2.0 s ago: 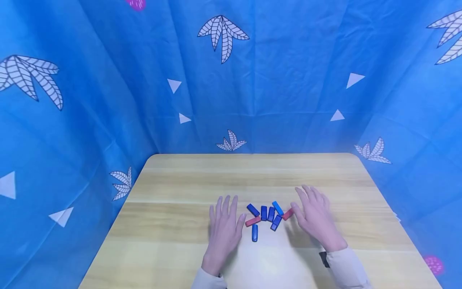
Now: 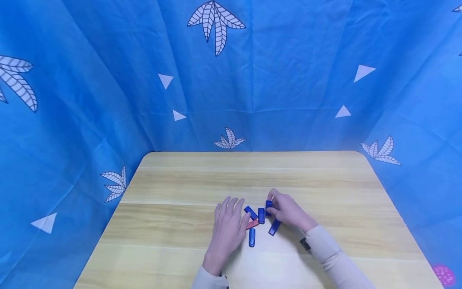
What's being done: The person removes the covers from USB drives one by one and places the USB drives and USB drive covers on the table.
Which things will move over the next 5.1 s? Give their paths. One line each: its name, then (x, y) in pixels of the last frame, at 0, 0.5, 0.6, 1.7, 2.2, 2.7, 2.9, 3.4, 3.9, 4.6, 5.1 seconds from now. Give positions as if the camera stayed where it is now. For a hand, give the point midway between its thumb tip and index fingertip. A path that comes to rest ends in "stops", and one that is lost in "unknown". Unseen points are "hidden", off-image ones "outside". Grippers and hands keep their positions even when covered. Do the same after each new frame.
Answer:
dark blue USB drive: (269, 206) (274, 189) (274, 188) (267, 210) (268, 214) (287, 202) (292, 189) (313, 167) (315, 166) (316, 177) (316, 178)
dark blue USB cover: (269, 214) (270, 196) (268, 194) (258, 209) (258, 213) (244, 198) (239, 192) (233, 185) (234, 185) (238, 187) (238, 187)
left hand: (244, 207) (252, 205) (255, 203) (261, 213) (261, 215) unknown
right hand: (265, 207) (272, 189) (272, 187) (262, 214) (262, 217) (283, 204) (291, 192) (313, 168) (315, 168) (314, 179) (316, 178)

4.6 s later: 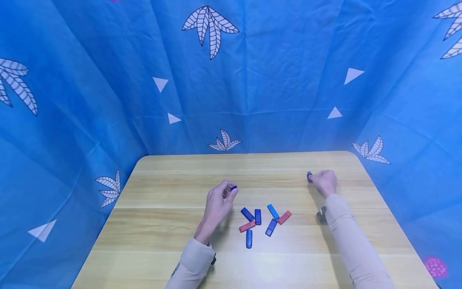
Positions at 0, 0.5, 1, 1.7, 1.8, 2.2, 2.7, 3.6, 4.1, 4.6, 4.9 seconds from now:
dark blue USB cover: (234, 188) (235, 189) (231, 184) (231, 177) (231, 177) (228, 180) (227, 178) stops
left hand: (234, 189) (234, 189) (230, 184) (229, 175) (228, 175) (224, 176) (224, 175) (218, 165) (220, 172) (226, 194) (233, 208)
right hand: (308, 179) (310, 178) (311, 160) (295, 172) (292, 176) (284, 190) (285, 195) (287, 195) (281, 191) (264, 194) (255, 202)

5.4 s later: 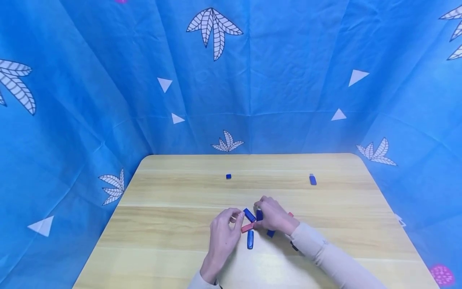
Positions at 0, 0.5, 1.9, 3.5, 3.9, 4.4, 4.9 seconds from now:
dark blue USB drive: (259, 215) (259, 216) (260, 204) (261, 207) (263, 208) (260, 207) (288, 205)
dark blue USB cover: hidden hidden hidden (256, 201) (254, 202) (252, 202) (197, 180)
left hand: (240, 214) (242, 215) (246, 212) (258, 202) (256, 205) (253, 205) (201, 181)
right hand: (251, 219) (249, 222) (257, 199) (254, 202) (255, 209) (256, 217) (284, 215)

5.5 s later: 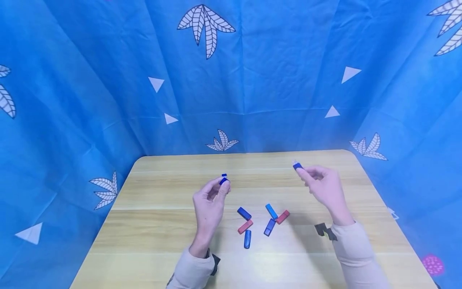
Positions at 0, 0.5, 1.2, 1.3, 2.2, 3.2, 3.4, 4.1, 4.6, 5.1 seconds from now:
dark blue USB drive: (297, 166) (302, 160) (299, 175) stops
dark blue USB cover: (224, 181) (235, 185) (236, 189) (235, 188) (236, 191) hidden hidden hidden (235, 175) (232, 176)
left hand: (224, 181) (234, 186) (236, 189) (235, 189) (236, 189) (236, 167) (236, 168) (235, 178) (231, 177) (235, 182)
right hand: (296, 171) (301, 167) (296, 183) (296, 184) (304, 179) (291, 185) (287, 191) (290, 198) (290, 199) (290, 206)

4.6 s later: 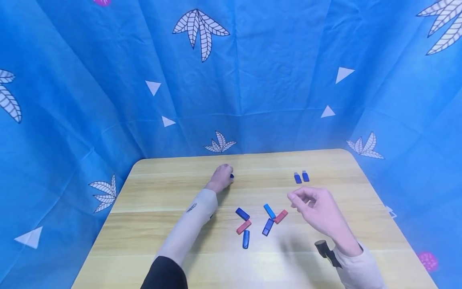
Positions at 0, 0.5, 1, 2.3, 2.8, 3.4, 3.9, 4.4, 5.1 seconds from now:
red USB drive: (281, 217) (281, 217) (281, 217) (281, 217) (281, 217) (280, 213) (280, 211) (280, 198) (265, 207)
red USB cover: hidden hidden hidden hidden hidden hidden (283, 207) (281, 192) (264, 199)
left hand: (229, 178) (232, 183) (230, 174) (233, 182) (227, 185) (231, 214) (238, 218) (244, 216) (255, 205)
right hand: (285, 198) (285, 205) (286, 205) (288, 204) (283, 209) (278, 220) (280, 214) (280, 199) (261, 208)

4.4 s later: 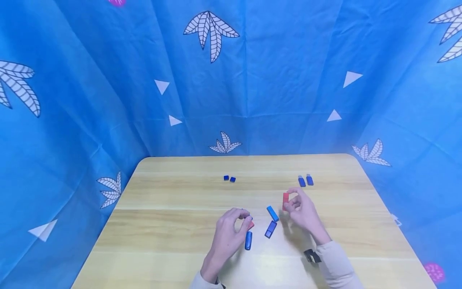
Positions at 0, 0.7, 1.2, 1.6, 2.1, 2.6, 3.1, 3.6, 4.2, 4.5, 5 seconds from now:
red USB drive: (286, 201) (272, 209) (265, 218) (285, 218) (301, 173) (295, 175) (295, 180) stops
red USB cover: (286, 195) (270, 202) (256, 213) (242, 204) (227, 195) (233, 195) (235, 196) (236, 197) (240, 174) (246, 168) (244, 176)
left hand: (249, 218) (261, 207) (260, 215) unknown
right hand: (284, 202) (267, 211) (259, 224) (279, 220) (300, 178) (293, 178) (295, 186) (296, 186) (301, 175) (297, 184) (286, 211)

